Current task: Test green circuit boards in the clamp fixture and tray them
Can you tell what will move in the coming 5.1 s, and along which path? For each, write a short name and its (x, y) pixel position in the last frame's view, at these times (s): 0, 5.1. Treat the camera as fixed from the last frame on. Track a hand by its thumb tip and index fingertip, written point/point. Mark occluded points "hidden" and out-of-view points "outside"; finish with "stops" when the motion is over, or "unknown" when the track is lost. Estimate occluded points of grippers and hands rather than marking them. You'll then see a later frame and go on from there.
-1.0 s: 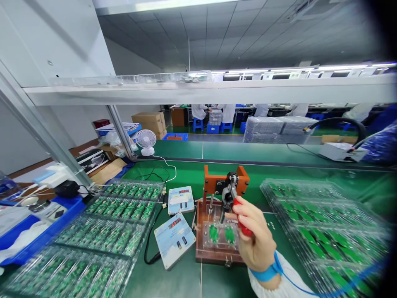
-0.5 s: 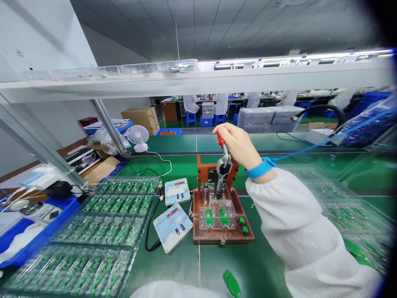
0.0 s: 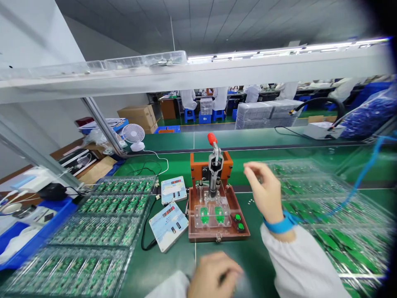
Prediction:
left hand: (224, 253)/(229, 259) (131, 199)/(127, 199)

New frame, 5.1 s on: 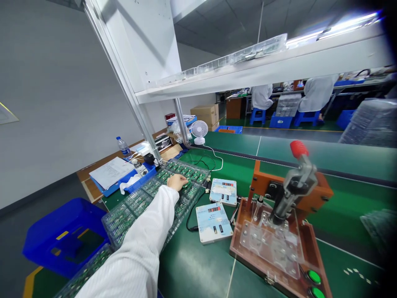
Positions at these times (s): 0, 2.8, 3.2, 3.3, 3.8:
bunch of green circuit boards: hidden hidden (222, 257) (239, 287) outside
left hand: (187, 181)/(184, 180) (182, 179)/(181, 177) (216, 245)/(220, 235) (236, 286)/(245, 274) outside/(255, 297)

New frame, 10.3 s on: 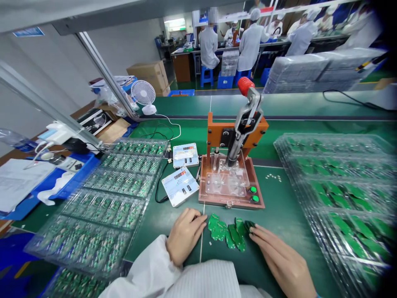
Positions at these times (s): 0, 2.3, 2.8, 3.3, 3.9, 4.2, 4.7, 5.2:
green circuit board: hidden hidden hidden hidden (250, 196) (239, 189) (233, 185) (233, 186)
left hand: (206, 226)/(207, 219) (187, 236)/(183, 235) (227, 258)/(223, 251) (205, 253)/(219, 244) (214, 183)/(216, 176) stops

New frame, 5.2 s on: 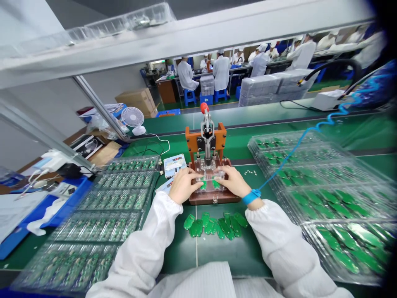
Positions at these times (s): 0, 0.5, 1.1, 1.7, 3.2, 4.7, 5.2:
red-handled clamp lever: (204, 108) (204, 108) (203, 108) (203, 148) (207, 153) stops
left hand: (201, 183)/(202, 177) (192, 199)/(195, 190) (200, 217)/(208, 213) (198, 216)/(207, 217) (201, 218)/(207, 220) (200, 212)/(205, 215) (177, 186)/(180, 179)
right hand: (215, 178)/(213, 172) (230, 181)/(227, 174) (212, 95)/(210, 101) (207, 152)/(191, 135) (213, 174)/(202, 162) (212, 174)/(203, 163) (209, 171)/(202, 161)

